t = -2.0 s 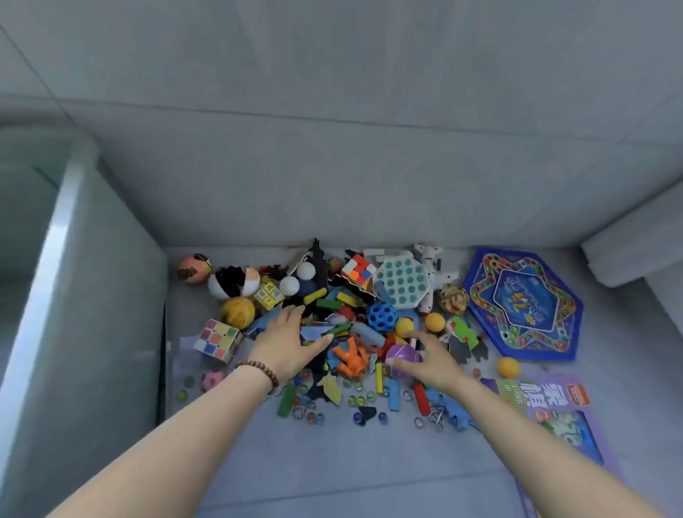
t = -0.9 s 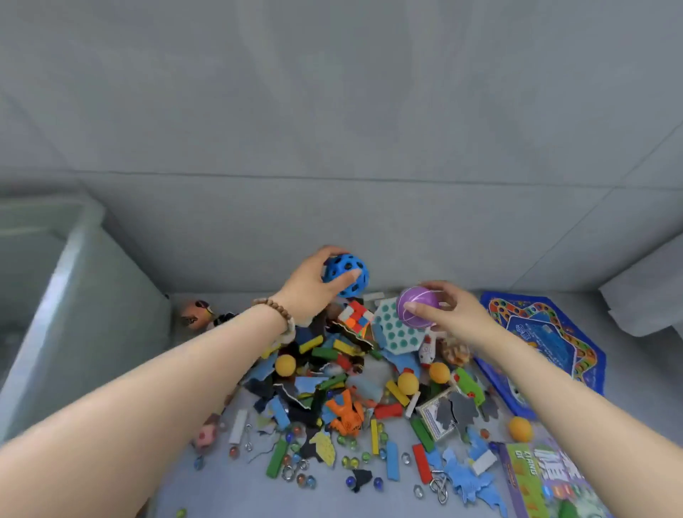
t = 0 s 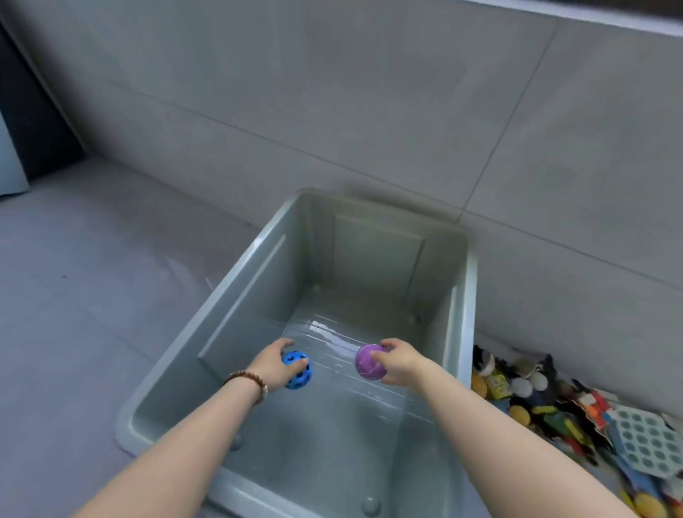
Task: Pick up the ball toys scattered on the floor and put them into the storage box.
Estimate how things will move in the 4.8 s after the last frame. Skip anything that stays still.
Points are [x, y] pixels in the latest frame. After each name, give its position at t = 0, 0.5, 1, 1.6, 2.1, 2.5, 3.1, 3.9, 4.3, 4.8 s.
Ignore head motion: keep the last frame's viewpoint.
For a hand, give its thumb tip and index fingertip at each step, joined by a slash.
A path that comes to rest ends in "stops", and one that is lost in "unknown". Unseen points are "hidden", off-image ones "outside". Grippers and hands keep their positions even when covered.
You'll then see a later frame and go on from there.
purple ball: [370, 362] [297, 343] stops
pink cartoon-face ball: [441, 333] [441, 333] [442, 332] [443, 332] [435, 335] [482, 297] [480, 301] [389, 269] [307, 389] [307, 377]
yellow ball with seams: [471, 386] [471, 386] [471, 386] [471, 386] [471, 386] [471, 386] [470, 383] [490, 279] [370, 388] [350, 373]
left hand: [307, 362]/[292, 343] [438, 326]/[406, 283] [616, 428]/[573, 369] [470, 347]/[461, 315] [451, 345]/[449, 321] [509, 319]/[509, 285] [508, 321]/[511, 285] [434, 290]/[412, 255] [320, 401]/[308, 365] [505, 272]/[488, 241]
right hand: [369, 356]/[377, 344] [649, 335]/[645, 273] outside [566, 391]/[560, 375] [544, 383]/[542, 363] [517, 378]/[514, 370] [469, 375]/[475, 374] [497, 291]/[496, 257] [372, 390]/[364, 360] [574, 335]/[567, 290]

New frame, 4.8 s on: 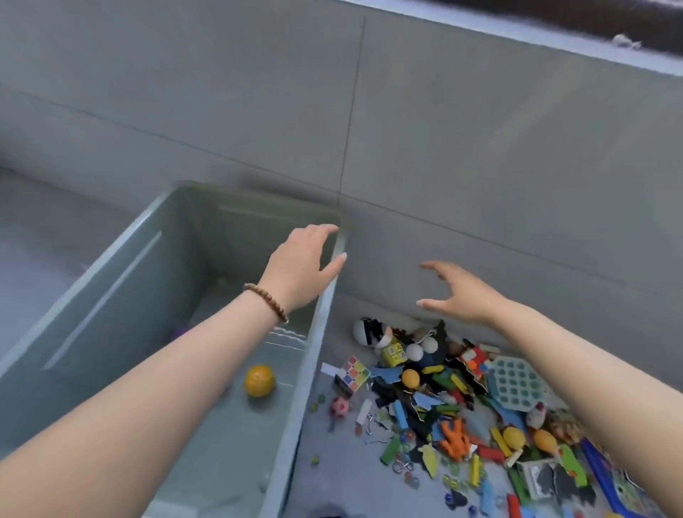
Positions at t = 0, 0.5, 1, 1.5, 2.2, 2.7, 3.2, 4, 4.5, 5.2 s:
black and white egg-shaped toy: [372, 332] [381, 332] [376, 334] [378, 327] [234, 273] [208, 397] stops
white ping-pong ball: [414, 351] [414, 351] [413, 352] [422, 345] [284, 273] [244, 384] stops
white ping-pong ball: [430, 345] [428, 344] [425, 344] [435, 347] [310, 267] [273, 396] stops
white-edged Rubik's cube: [352, 375] [352, 375] [352, 375] [352, 375] [352, 375] [352, 375] [352, 375] [362, 371] [424, 300] [266, 328]
orange ping-pong ball: [411, 378] [411, 378] [411, 378] [411, 378] [411, 378] [411, 378] [411, 378] [412, 378] [448, 355] [407, 370]
left hand: [344, 250]/[335, 222] [395, 341]/[384, 311] [390, 346]/[384, 320] [393, 339]/[387, 314] [250, 294]/[245, 256] [196, 358]/[187, 335] [363, 262]/[358, 238] [369, 385]/[360, 358] [432, 302]/[428, 288] [278, 316]/[268, 310]
right hand: [415, 301]/[417, 261] [429, 364]/[431, 347] [409, 353]/[412, 337] [422, 342]/[424, 334] [275, 264]/[278, 266] [243, 328]/[253, 319] [431, 294]/[432, 271] [408, 376]/[411, 366] [438, 347]/[438, 349] [341, 394]/[351, 383]

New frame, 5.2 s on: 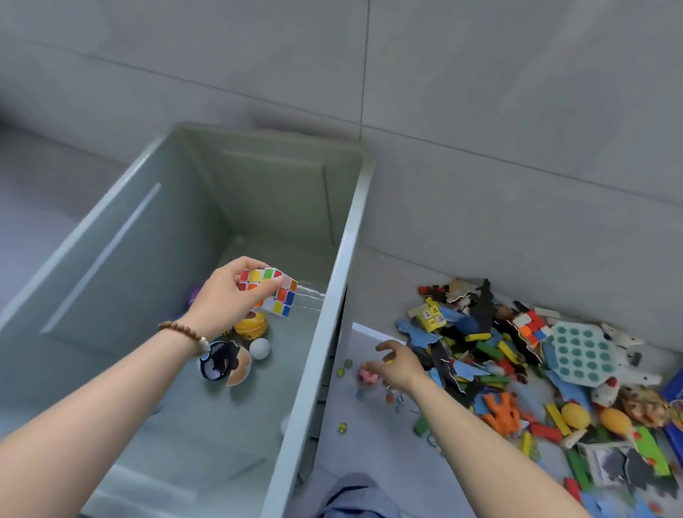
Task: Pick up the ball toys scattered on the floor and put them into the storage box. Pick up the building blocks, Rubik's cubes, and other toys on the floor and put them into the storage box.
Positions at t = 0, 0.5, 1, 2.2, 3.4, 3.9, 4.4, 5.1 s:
white-edged Rubik's cube: [269, 290] [283, 290] [262, 317] [219, 311] hidden hidden hidden hidden
orange ping-pong ball: [441, 338] [409, 347] [354, 415] [288, 296] hidden hidden hidden [241, 347]
small pink soccer ball: [369, 375] [354, 389] [338, 408] [279, 295] hidden hidden hidden hidden
bright stickerless Rubik's cube: [530, 328] [530, 328] [530, 328] [530, 328] [530, 328] [532, 324] [547, 297] [291, 201]
teal octagonal pop-it toy: [581, 354] [581, 354] [581, 354] [581, 354] [581, 354] [569, 355] [597, 342] [382, 216]
left hand: [282, 277]/[272, 271] [297, 278]/[287, 271] [274, 304]/[264, 296] [232, 317]/[212, 293] [533, 322]/[511, 298] [554, 335]/[522, 314] [572, 292]/[539, 279] [327, 180]/[320, 203]
right hand: [363, 363]/[376, 350] [383, 345]/[389, 335] [330, 418]/[336, 396] [273, 281]/[277, 282] [590, 340]/[597, 335] [602, 353]/[613, 356] [651, 336]/[661, 334] [441, 186]/[439, 185]

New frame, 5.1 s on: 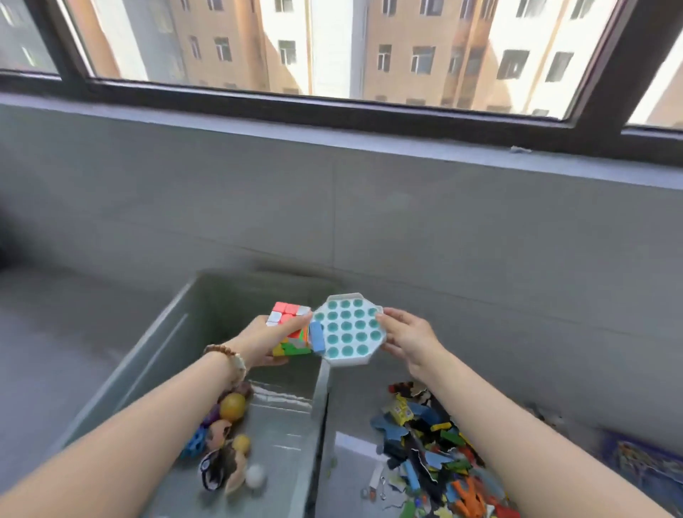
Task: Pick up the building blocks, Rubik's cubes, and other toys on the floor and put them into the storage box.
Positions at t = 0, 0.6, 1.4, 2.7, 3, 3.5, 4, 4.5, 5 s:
bright stickerless Rubik's cube: [290, 328] [236, 416] [253, 420] stops
teal octagonal pop-it toy: [348, 329] [274, 458] stops
white toy airplane: [547, 435] [547, 435] [547, 435] [553, 436] [502, 368] [242, 340] [223, 399] [216, 394] [216, 394]
brown and green patterned ball: [573, 473] [573, 473] [573, 473] [601, 476] [560, 394] [303, 343] [267, 392] hidden hidden
left hand: [311, 316]/[307, 328] [221, 389]/[217, 407] [431, 369]/[414, 357] [542, 445]/[530, 442] [502, 383]/[476, 363] [246, 366]/[225, 354] [216, 406]/[195, 399] [316, 331]/[303, 311] [423, 400]/[407, 379]
right hand: [375, 315]/[376, 313] [282, 369]/[283, 360] [521, 421]/[530, 395] [588, 477]/[596, 464] [547, 398]/[555, 382] [283, 358]/[301, 333] [268, 381]/[271, 353] [388, 356]/[390, 317] [491, 435]/[499, 413]

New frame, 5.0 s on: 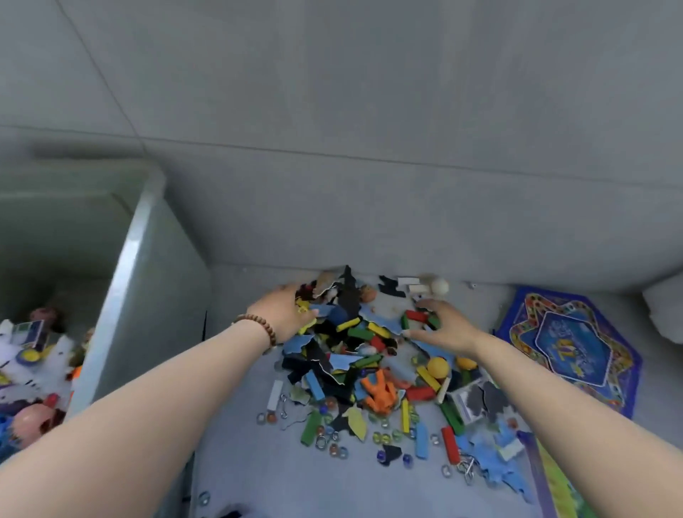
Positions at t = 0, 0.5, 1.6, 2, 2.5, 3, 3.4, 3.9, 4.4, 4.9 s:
small yellow puzzle cube: [304, 310] [306, 315] [378, 300] [200, 205] outside outside stops
yellow-orange ping-pong ball: [438, 367] [438, 367] [448, 332] [268, 211] outside outside stops
orange ping-pong ball: [466, 361] hidden [459, 341] [331, 226] [111, 388] outside stops
small orange-brown ball: [367, 293] [367, 293] [367, 293] [367, 293] [367, 293] [367, 293] [367, 293] [367, 293] [370, 293] [430, 296]
white ping-pong ball: [440, 286] [440, 286] [440, 286] [440, 286] [440, 286] [440, 286] [440, 286] [440, 286] [440, 289] [495, 292]
left hand: [318, 307]/[300, 285] [311, 328]/[298, 305] [388, 308]/[380, 285] [218, 224]/[204, 191] outside outside [104, 254]/[108, 231] [361, 284]/[350, 264] [377, 300]/[376, 283] [435, 306]/[433, 292]
right hand: [402, 330]/[414, 301] [409, 342]/[417, 324] [437, 343]/[441, 320] [262, 243]/[282, 213] [3, 419]/[14, 374] [12, 361]/[10, 314] [272, 271]/[271, 212] [450, 307]/[456, 277] [433, 291]/[441, 274] [483, 291]/[493, 282]

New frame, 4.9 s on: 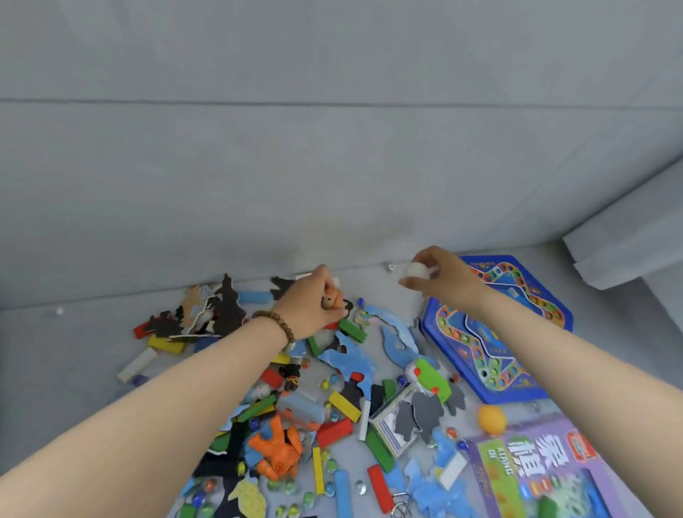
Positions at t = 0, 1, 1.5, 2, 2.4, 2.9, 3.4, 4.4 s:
small orange-brown ball: [332, 299] [402, 355] [117, 255] hidden hidden hidden hidden hidden
white ping-pong ball: [416, 273] [452, 375] [316, 250] hidden outside outside stops
green and white toy car: [429, 379] [422, 369] [240, 252] hidden outside stops
orange ping-pong ball: [491, 419] [491, 419] [491, 419] [491, 419] [491, 419] [491, 419] [491, 419] [445, 413]
left hand: [342, 311]/[334, 295] [427, 360]/[412, 354] [209, 231]/[197, 245] unknown
right hand: [400, 279]/[412, 264] [437, 381]/[441, 369] [256, 275]/[270, 252] unknown

